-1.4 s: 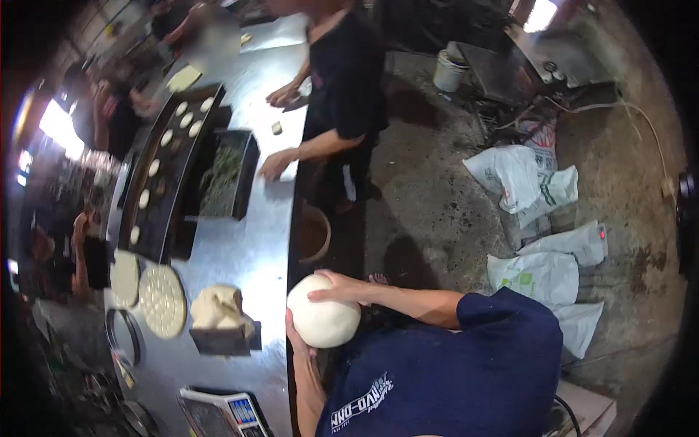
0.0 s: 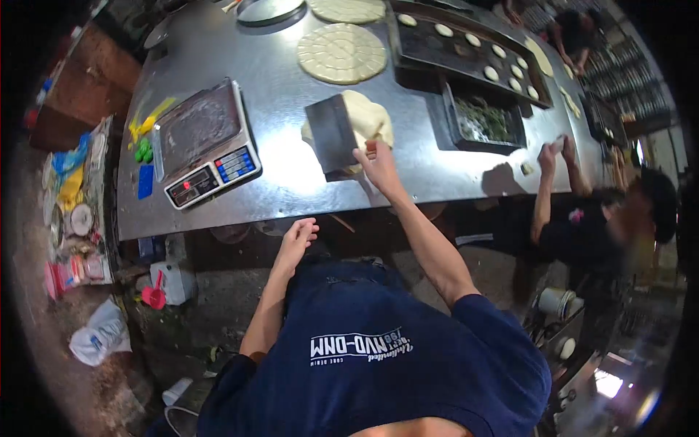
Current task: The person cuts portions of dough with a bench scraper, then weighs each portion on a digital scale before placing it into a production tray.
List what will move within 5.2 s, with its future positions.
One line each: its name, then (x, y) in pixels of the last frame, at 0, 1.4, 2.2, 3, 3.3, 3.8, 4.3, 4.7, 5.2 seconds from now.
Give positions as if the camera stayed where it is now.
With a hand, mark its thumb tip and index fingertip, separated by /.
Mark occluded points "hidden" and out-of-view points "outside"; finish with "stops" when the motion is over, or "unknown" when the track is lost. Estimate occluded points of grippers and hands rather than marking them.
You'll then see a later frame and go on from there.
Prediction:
dark bench scraper: (331, 133) (328, 96) (375, 133) (343, 148) (400, 158) (436, 170) (370, 159) (353, 162) (259, 138)
large dough portion: (360, 126) (340, 144) (335, 166) (191, 124) stops
left hand: (308, 223)/(314, 221) (331, 133)/(323, 125) (356, 163)/(333, 143) (163, 131)/(173, 127) (186, 131)/(187, 138) (396, 150)/(397, 133) (350, 170)/(351, 166) (332, 176)/(332, 169) (161, 125)/(153, 122)
right hand: (356, 152)/(368, 145) (329, 100)/(335, 91) (372, 140)/(370, 125) (346, 142)/(353, 133) (402, 152)/(408, 150) (438, 164)/(441, 161) (366, 158)/(365, 145) (349, 158)/(350, 145) (259, 131)/(267, 115)

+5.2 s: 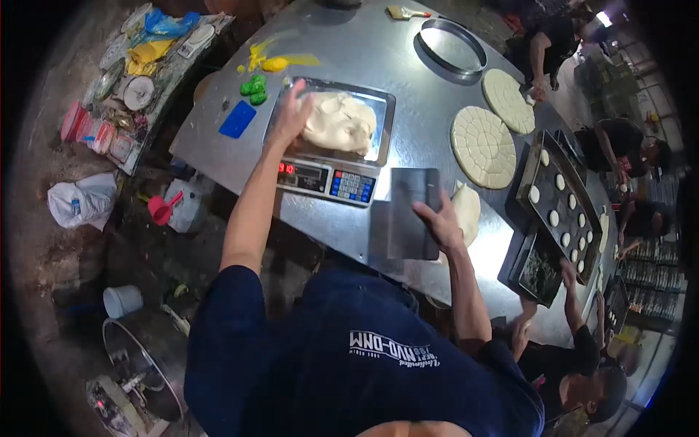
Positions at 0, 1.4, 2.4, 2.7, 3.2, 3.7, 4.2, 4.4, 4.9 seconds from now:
dark bench scraper: (414, 213) (392, 235) (474, 263) (466, 242) (468, 224) stops
large dough portion: (337, 122) (337, 125) (337, 125) (337, 125) (334, 122) (335, 119) (445, 181) (409, 231) (461, 273)
torn dough chunk: hidden (405, 75) (450, 245) hidden hidden hidden hidden hidden hidden
left hand: (311, 97)/(302, 83) (402, 65)/(381, 29) (440, 244)/(448, 236) (425, 245)/(430, 237) (313, 157)/(311, 149) (325, 155)/(322, 152) (398, 151)/(408, 152) (425, 208)/(440, 212) (487, 262)/(486, 260)
right hand: (416, 205)/(425, 188) (397, 229)/(410, 190) (483, 262)/(504, 243) (474, 241)/(499, 219) (336, 159)/(323, 140) (324, 122)/(335, 109) (473, 174)/(471, 155) (446, 247)/(429, 215) (498, 289)/(488, 268)

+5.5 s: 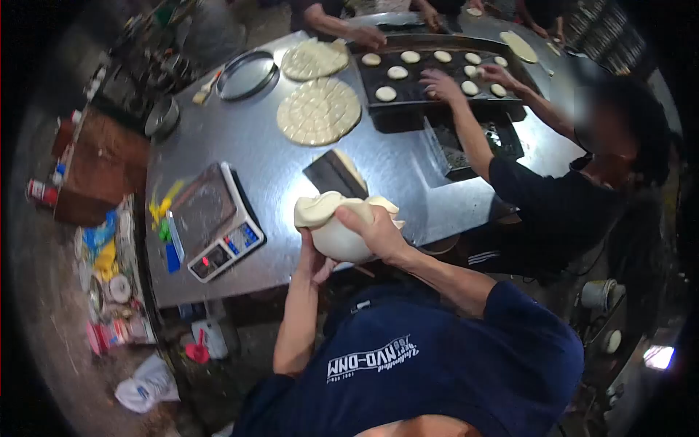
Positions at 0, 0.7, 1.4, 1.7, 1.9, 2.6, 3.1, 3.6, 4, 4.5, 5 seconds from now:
large dough portion: (344, 227) (327, 233) (367, 254) (399, 252) (405, 247) (414, 162) (404, 204) (406, 218) (409, 221) (401, 232) (642, 345)
left hand: (299, 223)/(337, 210) (265, 219)/(307, 210) (327, 215)/(369, 216) (410, 219)/(373, 174) (402, 199)/(398, 174) (416, 159)/(430, 61) (417, 178)/(417, 171) (424, 204)/(420, 186) (428, 203)/(429, 201) (318, 211)/(322, 211) (371, 183)/(376, 183)
right hand: (342, 209)/(336, 210) (343, 197)/(328, 203) (395, 222)/(360, 202) (411, 249)/(390, 214) (410, 237)/(407, 218) (418, 182)/(413, 125) (436, 216)/(434, 213) (406, 187)/(408, 178) (413, 180)/(415, 186) (412, 229)/(428, 222) (641, 344)/(636, 347)

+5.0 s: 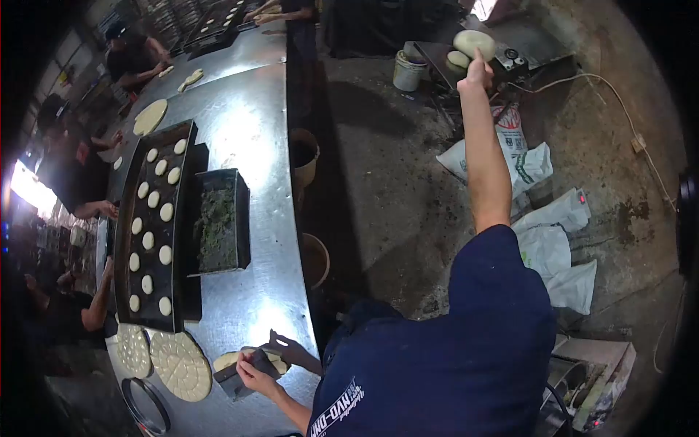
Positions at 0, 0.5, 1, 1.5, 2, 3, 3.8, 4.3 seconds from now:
dark bench scraper: (242, 377) (242, 377) (244, 374) (266, 327) (266, 377) (268, 418) outside outside
large dough portion: (474, 45) (468, 98) (468, 98) (468, 98) hidden hidden hidden hidden
oblong dough slab: (242, 359) (242, 359) (242, 359) (247, 361) outside outside stops
left hand: (239, 361)/(241, 353) (266, 408)/(265, 399) (266, 404)/(258, 409) (247, 361)/(228, 369) outside (350, 401)/(345, 403) outside outside/(366, 436)
right hand: (473, 48)/(473, 55) (230, 312)/(234, 310) (240, 356)/(243, 354) (283, 307)/(288, 303) (268, 352)/(272, 347) (282, 397)/(277, 396) (214, 388)/(204, 387) (214, 390)/(209, 389)

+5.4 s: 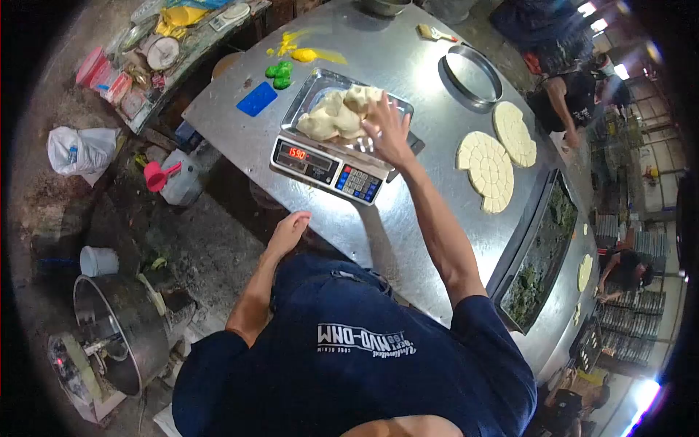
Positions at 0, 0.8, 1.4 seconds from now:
left hand: (305, 219)/(309, 215) (404, 229)/(411, 220) (401, 229)/(406, 216)
right hand: (362, 125)/(371, 99) (457, 246)/(456, 242) (477, 219)/(475, 213)

